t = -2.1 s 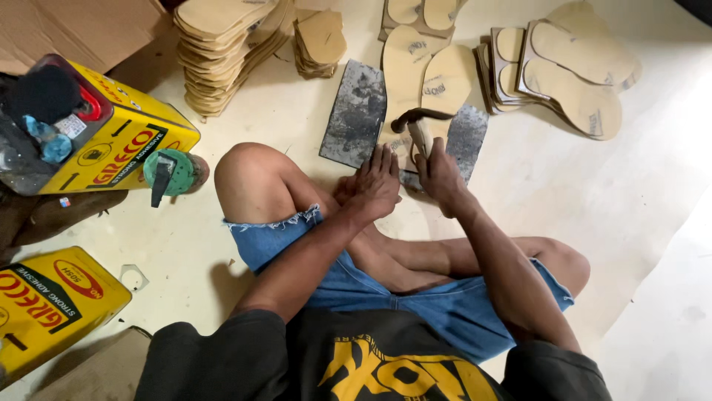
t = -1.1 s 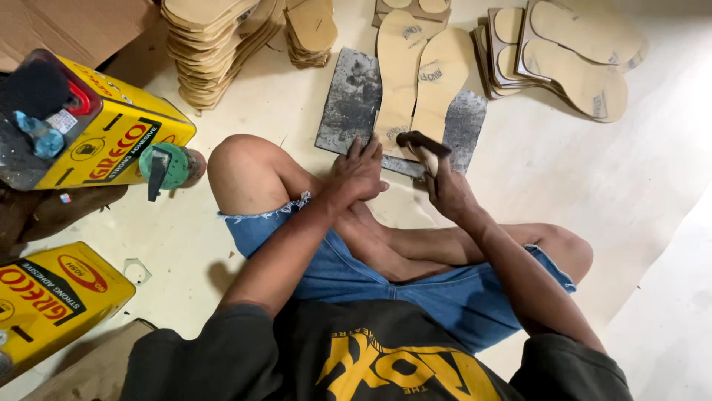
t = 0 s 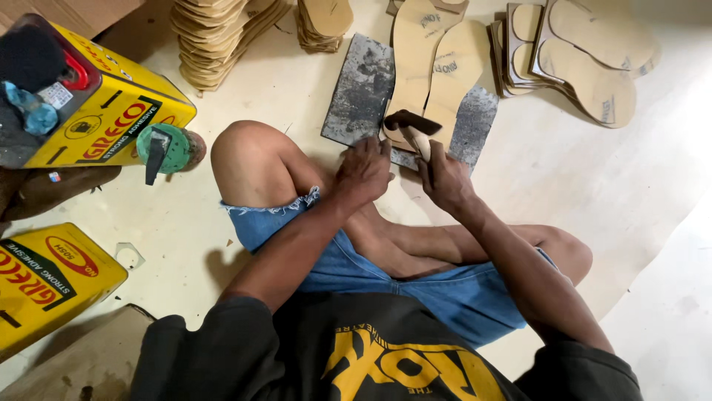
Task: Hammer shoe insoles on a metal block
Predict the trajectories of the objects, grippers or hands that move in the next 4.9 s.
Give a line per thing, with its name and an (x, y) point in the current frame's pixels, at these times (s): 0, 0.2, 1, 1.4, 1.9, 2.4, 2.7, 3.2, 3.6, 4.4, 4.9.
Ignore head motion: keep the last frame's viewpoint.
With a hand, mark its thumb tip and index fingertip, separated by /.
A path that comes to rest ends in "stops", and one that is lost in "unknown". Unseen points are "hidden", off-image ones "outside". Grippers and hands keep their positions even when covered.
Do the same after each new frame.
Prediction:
hammer with wooden handle: (418, 139) (411, 140) (426, 105) (434, 126) (489, 117) (480, 114) (491, 123) (480, 156) (480, 157) (452, 161) (457, 122)
left hand: (393, 175)/(384, 146) (396, 180)/(389, 145) (397, 176)/(392, 139) (397, 173)/(391, 144) (404, 149)/(409, 118) (410, 150)/(415, 119) (427, 160)/(430, 126) (420, 167)/(430, 125) (413, 172)/(426, 131) (411, 164)/(411, 116) (413, 167)/(410, 117)
right hand: (416, 163)/(426, 154) (416, 159)/(426, 153) (416, 127)/(430, 124) (432, 151)/(446, 148) (475, 142)/(486, 136) (464, 137)/(479, 133) (475, 144)/(489, 137) (479, 167)/(492, 157) (477, 182)/(486, 174) (453, 174)/(465, 162) (453, 147)/(464, 144)

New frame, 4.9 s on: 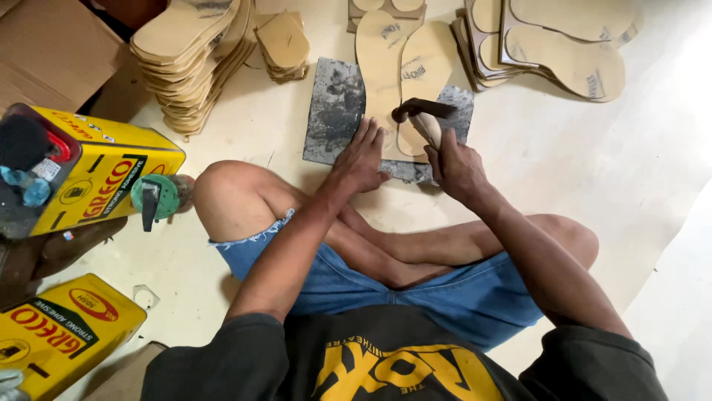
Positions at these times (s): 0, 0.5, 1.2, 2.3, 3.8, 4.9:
hammer with wooden handle: (428, 126) (429, 121) (453, 138) (467, 157) (471, 152) (472, 150)
joined pair of tan insoles: (400, 86) (399, 87) (402, 87) outside outside outside
left hand: (393, 177)/(383, 128) (389, 174)/(381, 126) (391, 175)/(384, 130) outside (392, 38)/outside (520, 21)/outside
right hand: (428, 151)/(440, 146) (431, 140)/(446, 135) (454, 167)/(465, 160) (448, 166)/(446, 174) (451, 159)/(452, 167) (454, 156)/(457, 161)

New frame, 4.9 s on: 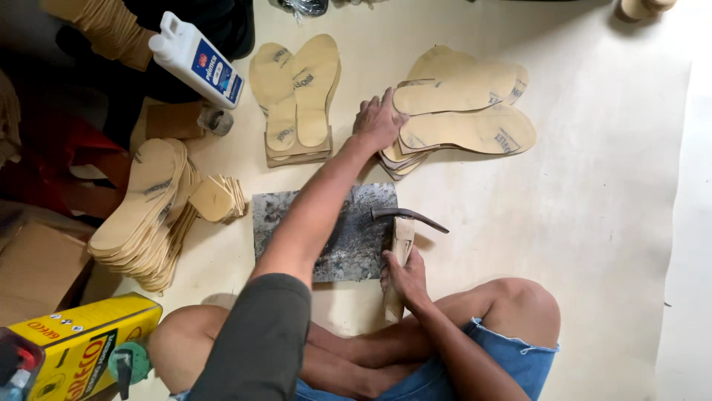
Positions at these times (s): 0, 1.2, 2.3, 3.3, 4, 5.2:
hammer with wooden handle: (403, 241) (428, 251) (345, 232) (388, 229) (396, 254) (362, 258)
joined pair of tan insoles: (463, 111) (334, 209) (339, 199) stops
left hand: (406, 121)/(391, 94) (323, 265)/(321, 271) (344, 267)/(330, 243) (344, 268)/(340, 243) (343, 272)/(342, 245) (341, 266)/(330, 241)
right hand: (386, 251)/(392, 254) (409, 261)/(419, 261) (345, 260)/(357, 248) (394, 248)/(407, 239) (401, 271)/(408, 262) (367, 279)/(369, 262)

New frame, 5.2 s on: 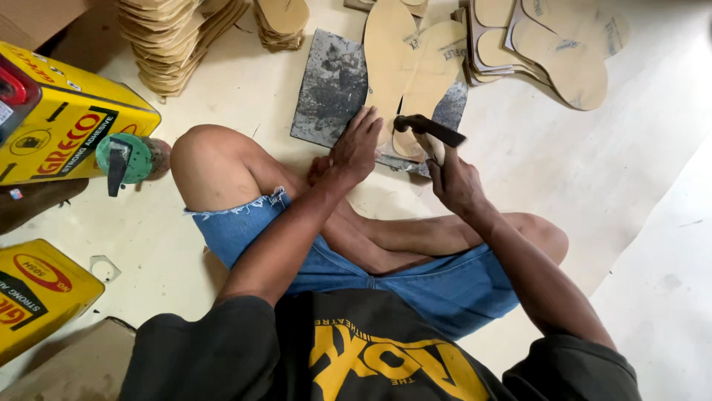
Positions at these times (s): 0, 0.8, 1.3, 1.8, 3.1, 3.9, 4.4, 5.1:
hammer with wooden handle: (429, 143) (434, 144) (450, 122) (423, 100) (384, 139) (408, 148) (420, 136) (424, 100)
left hand: (379, 149)/(382, 118) (379, 150)/(381, 119) (379, 158)/(382, 129) (379, 168)/(382, 132) (377, 184)/(367, 144) (370, 177)/(362, 135) (372, 178)/(365, 136) (375, 181)/(366, 142)
right hand: (426, 164)/(434, 150) (433, 159)/(446, 154) (450, 154)/(461, 148) (415, 136)/(428, 134) (390, 153)/(399, 141) (410, 170)/(416, 158) (424, 155)/(435, 150) (421, 134)/(433, 136)

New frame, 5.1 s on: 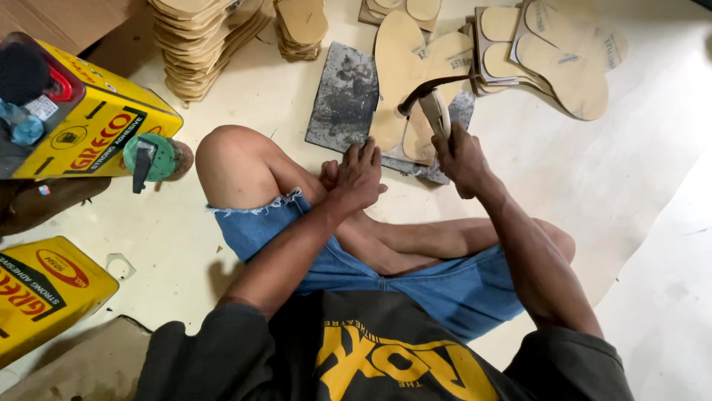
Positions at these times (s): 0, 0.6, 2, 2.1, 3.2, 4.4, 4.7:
hammer with wooden handle: (435, 111) (400, 117) (430, 131) (428, 121) (467, 159) (471, 149) (470, 149)
joined pair of tan insoles: (415, 89) (413, 92) (416, 89) (416, 91) outside outside outside
left hand: (386, 189)/(377, 152) (385, 187)/(375, 152) (388, 174)/(375, 141) (390, 171)/(376, 138) outside outside outside
right hand: (432, 143)/(443, 145) (403, 144)/(414, 138) (425, 152)/(436, 152) (431, 147)/(438, 146) (448, 163)/(447, 171) (451, 156)/(449, 165) (450, 157)/(448, 165)

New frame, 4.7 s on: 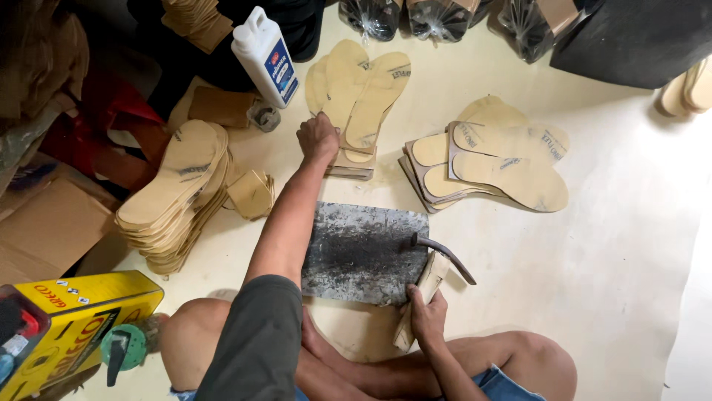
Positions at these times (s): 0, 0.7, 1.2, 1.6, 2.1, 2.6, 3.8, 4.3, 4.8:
hammer with wooden handle: (433, 274) (435, 276) (431, 275) (478, 289) (431, 272) (430, 272) (341, 259) (350, 267) (366, 252)
joined pair of tan insoles: (359, 98) (349, 109) (350, 123) stops
joined pair of tan insoles: (508, 158) (508, 158) (508, 158) (508, 158) (508, 157) (409, 164) (363, 208) (363, 206) (361, 212)
left hand: (337, 129)/(325, 125) (321, 146)/(311, 133) outside (565, 289)/(581, 260) (476, 169)/(454, 142) (396, 217)/(385, 190) (352, 321)/(331, 276) (354, 314)/(336, 275) (350, 322)/(335, 282)
right hand: (414, 287)/(415, 293) (414, 285)/(415, 291) (409, 287)/(415, 294) (446, 273)/(450, 279) (409, 283)/(414, 284) (408, 279)/(411, 278) (335, 288)/(349, 271) (351, 288)/(363, 277) (372, 287)/(385, 282)

